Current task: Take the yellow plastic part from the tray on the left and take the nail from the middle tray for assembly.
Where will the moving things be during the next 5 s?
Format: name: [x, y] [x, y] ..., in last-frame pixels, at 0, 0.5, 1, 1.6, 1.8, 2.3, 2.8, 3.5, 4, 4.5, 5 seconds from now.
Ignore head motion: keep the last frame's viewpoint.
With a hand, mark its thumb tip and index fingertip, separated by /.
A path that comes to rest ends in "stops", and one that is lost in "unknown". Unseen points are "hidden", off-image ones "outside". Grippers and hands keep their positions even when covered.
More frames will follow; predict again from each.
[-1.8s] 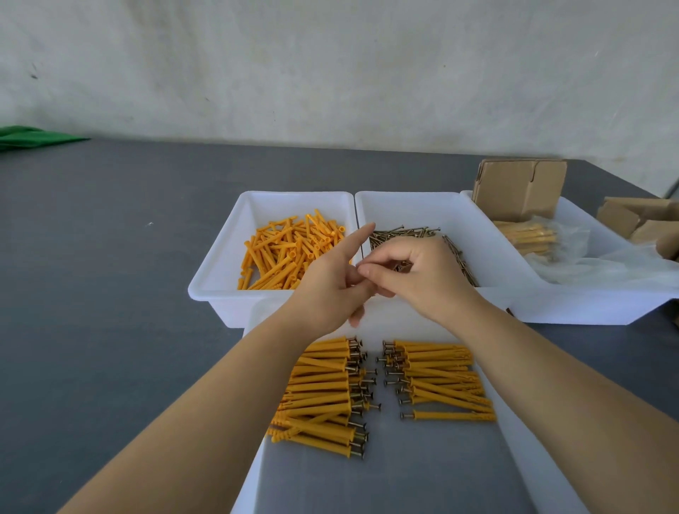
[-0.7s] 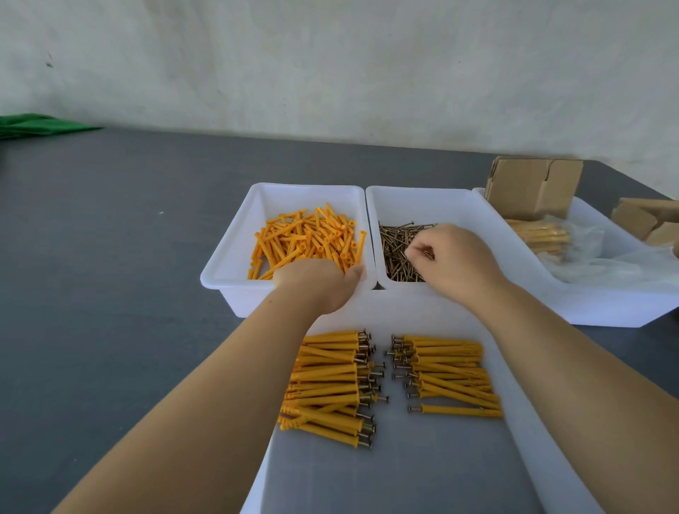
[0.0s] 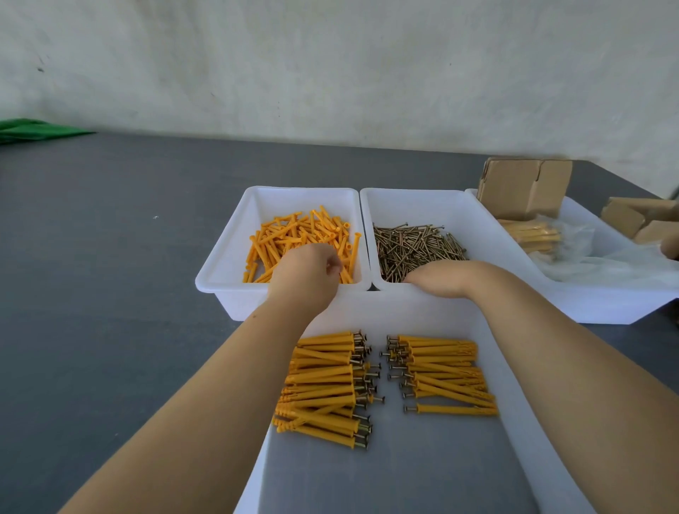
yellow plastic anchor sleeve: hidden [341, 260] [339, 231] [361, 255] [361, 258] [354, 257] [360, 268] [331, 314] [326, 330] stops
metal nail: hidden hidden [408, 278] [384, 246] [387, 252] [386, 249] [377, 259] [371, 294] [358, 326] stops
left hand: [328, 259]/[334, 270] [354, 250]/[360, 245] [359, 222]/[354, 239] [374, 250]/[375, 250] [379, 255]/[371, 265] [373, 251]/[367, 258] [373, 260]/[378, 267] [307, 230]/[320, 232] [325, 266]/[313, 290] [343, 268]/[318, 299] [339, 271]/[319, 289]
right hand: [403, 274]/[406, 279] [396, 272]/[403, 278] [403, 285]/[393, 281] [398, 242]/[378, 236] [389, 252]/[376, 244] [404, 242]/[387, 227] [383, 253]/[360, 222] [360, 296]/[351, 295] [391, 248]/[394, 261] [402, 274]/[406, 282] [415, 275]/[427, 290]

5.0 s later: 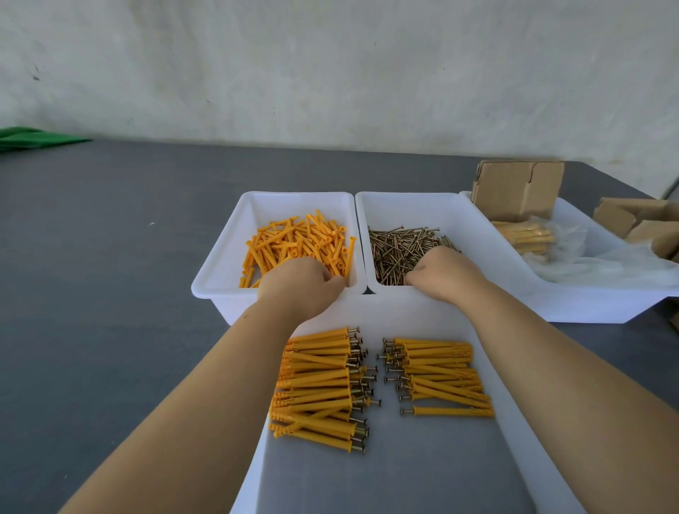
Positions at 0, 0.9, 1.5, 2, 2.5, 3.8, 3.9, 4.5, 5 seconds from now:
yellow plastic anchor sleeve: hidden [347, 259] [361, 263] [365, 273] [440, 324] [430, 342] [430, 342] [430, 342] hidden
metal nail: hidden [397, 254] [382, 255] [388, 283] [395, 313] hidden hidden hidden hidden
metal nail: hidden hidden hidden hidden hidden hidden hidden [431, 270] [414, 257]
left hand: [334, 275]/[314, 294] [356, 249]/[347, 258] [367, 257]/[371, 254] [379, 265]/[382, 268] [411, 318]/[414, 311] [341, 268]/[322, 299] [340, 268]/[322, 299] [330, 269]/[323, 286] [333, 224]/[335, 205]
right hand: [410, 278]/[422, 293] [398, 254]/[392, 249] [380, 250]/[370, 249] [376, 249]/[354, 210] [469, 197]/[449, 184] [413, 280]/[419, 295] [419, 279]/[429, 295] [419, 257]/[424, 255] [433, 222]/[437, 226]

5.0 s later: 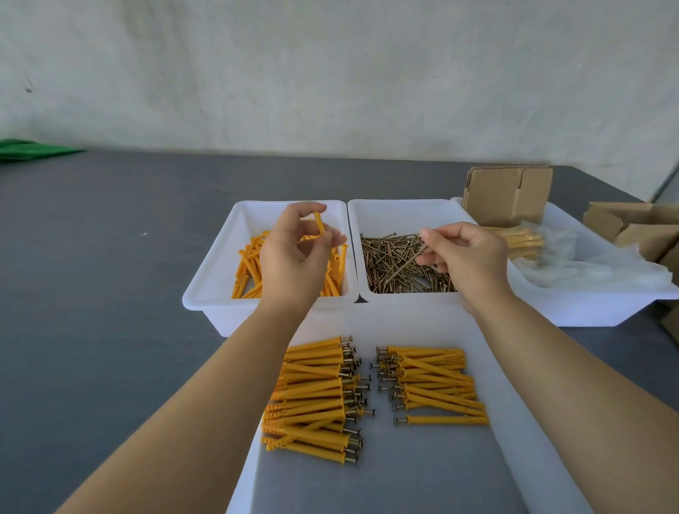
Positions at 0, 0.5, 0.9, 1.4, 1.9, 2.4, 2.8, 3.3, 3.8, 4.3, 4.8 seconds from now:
yellow plastic anchor sleeve: [320, 226] [401, 303] [368, 262] [370, 257] [367, 291] [432, 334] [431, 342] [429, 351] [429, 351] [429, 351] hidden
metal nail: [405, 265] [394, 287] [410, 269] [409, 246] [382, 253] [408, 327] hidden hidden hidden hidden hidden
left hand: [324, 233]/[325, 215] [386, 299]/[364, 284] [337, 263]/[364, 229] [367, 256]/[378, 258] [381, 262]/[373, 276] [423, 329]/[418, 328] [421, 355]/[408, 348] [329, 276]/[316, 296] [342, 282]/[319, 283] [314, 282]/[331, 279] [325, 249]/[320, 236]
right hand: [423, 230]/[427, 234] [387, 242]/[391, 245] [423, 228]/[424, 231] [442, 212]/[440, 217] [398, 223]/[378, 237] [456, 210]/[433, 221] [429, 234]/[424, 249] [400, 282]/[409, 284] [402, 285]/[403, 295] [410, 287]/[427, 296] [411, 281]/[413, 276]

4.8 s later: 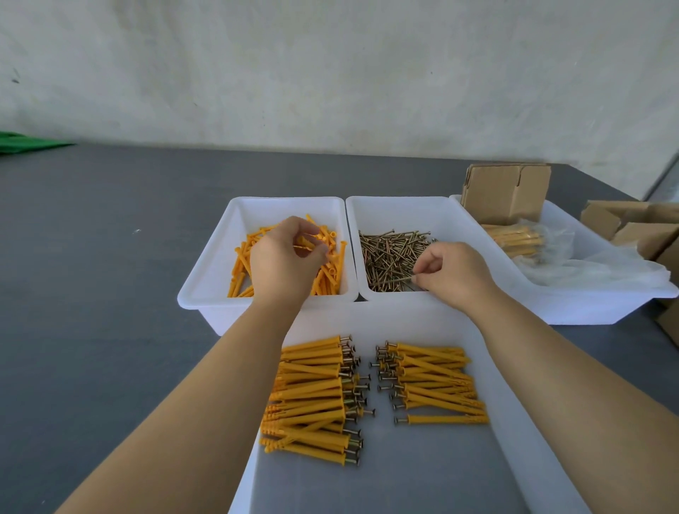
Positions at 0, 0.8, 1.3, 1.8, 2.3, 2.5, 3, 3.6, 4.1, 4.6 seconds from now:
yellow plastic anchor sleeve: [304, 247] [367, 289] [343, 322] [438, 315] [430, 335] [427, 342] stops
metal nail: [399, 280] [409, 251] [401, 254] [404, 295] [393, 329] [389, 341] stops
yellow plastic anchor sleeve: hidden hidden hidden hidden hidden hidden hidden hidden [310, 260] [354, 234]
metal nail: hidden hidden hidden hidden hidden hidden hidden hidden [397, 284] [382, 233]
left hand: [324, 246]/[319, 233] [378, 274]/[390, 255] [376, 273]/[384, 251] [417, 308]/[415, 299] [422, 341]/[414, 335] [407, 287]/[395, 292] [336, 282]/[316, 280] [335, 282]/[323, 298] [319, 259]/[326, 254] [341, 250]/[349, 214]
right hand: [411, 279]/[413, 274] [434, 215]/[434, 222] [422, 220]/[424, 227] [465, 208]/[438, 229] [428, 242]/[427, 264] [420, 266]/[425, 281] [408, 287]/[403, 294] [404, 287]/[412, 304] [398, 279]/[396, 283] [398, 222]/[381, 225]

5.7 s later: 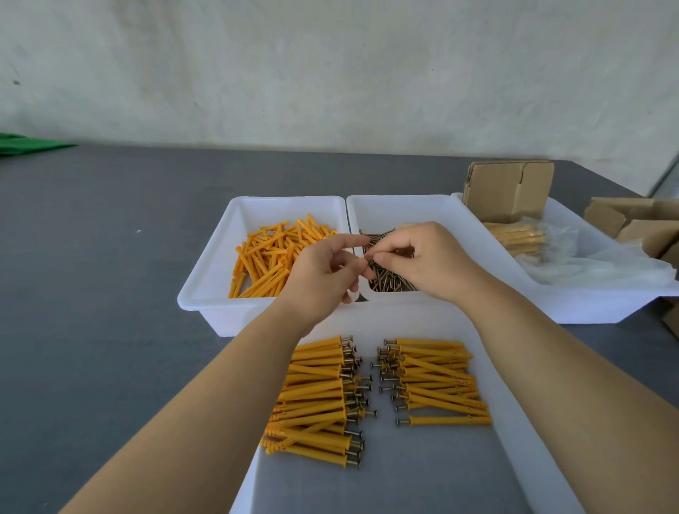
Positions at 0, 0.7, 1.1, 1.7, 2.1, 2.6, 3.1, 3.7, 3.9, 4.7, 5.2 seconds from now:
yellow plastic anchor sleeve: [348, 271] [344, 274] [427, 320] [431, 343] [434, 356] [434, 356] [434, 356] hidden hidden hidden hidden
metal nail: [368, 256] [388, 278] [402, 291] hidden hidden hidden hidden hidden hidden hidden hidden
yellow plastic anchor sleeve: hidden hidden hidden hidden hidden hidden hidden hidden hidden [355, 249] [353, 282]
metal nail: hidden hidden hidden hidden hidden hidden [412, 278] [413, 273] [413, 272] [393, 229] [392, 236]
left hand: [357, 262]/[369, 244] [375, 266]/[347, 206] [403, 298]/[403, 290] [424, 352]/[414, 346] [324, 269]/[314, 279] [337, 280]/[313, 285] [323, 274]/[314, 288] [334, 279]/[316, 275] [330, 282]/[319, 295] [352, 241]/[360, 227] [371, 257]/[372, 254]
right hand: [376, 255]/[364, 254] [366, 225]/[335, 210] [467, 197]/[442, 194] [422, 254]/[418, 262] [409, 287]/[410, 299] [406, 286]/[417, 306] [410, 276]/[412, 271] [408, 265]/[416, 261] [409, 265]/[416, 260] [420, 210]/[415, 195] [410, 208]/[412, 202]

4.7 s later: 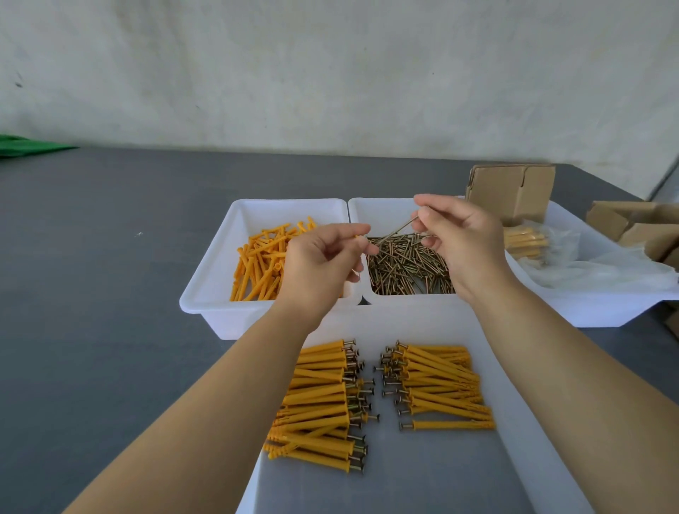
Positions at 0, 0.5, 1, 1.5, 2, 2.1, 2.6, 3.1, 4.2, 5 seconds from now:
yellow plastic anchor sleeve: [358, 252] [356, 285] [363, 303] [444, 338] hidden hidden hidden hidden hidden hidden
metal nail: [396, 232] [395, 239] [385, 250] [412, 315] hidden hidden hidden hidden hidden hidden
yellow plastic anchor sleeve: hidden hidden hidden hidden hidden hidden hidden hidden [372, 250] [352, 289]
metal nail: hidden hidden hidden hidden hidden hidden hidden hidden [412, 214] [372, 280]
left hand: [355, 244]/[363, 230] [374, 261]/[375, 257] [382, 258]/[384, 239] [427, 326]/[421, 322] [420, 336]/[417, 333] [427, 324]/[418, 317] [342, 283]/[315, 283] [351, 279]/[322, 305] [370, 251]/[400, 244] [339, 254]/[359, 237]
right hand: [423, 213]/[418, 198] [413, 212]/[415, 205] [401, 209]/[388, 229] [452, 205]/[435, 221] [430, 236]/[434, 255] [434, 243]/[434, 256] [412, 290]/[411, 302] [413, 291]/[427, 309] [408, 216]/[406, 215] [369, 286]/[367, 279]

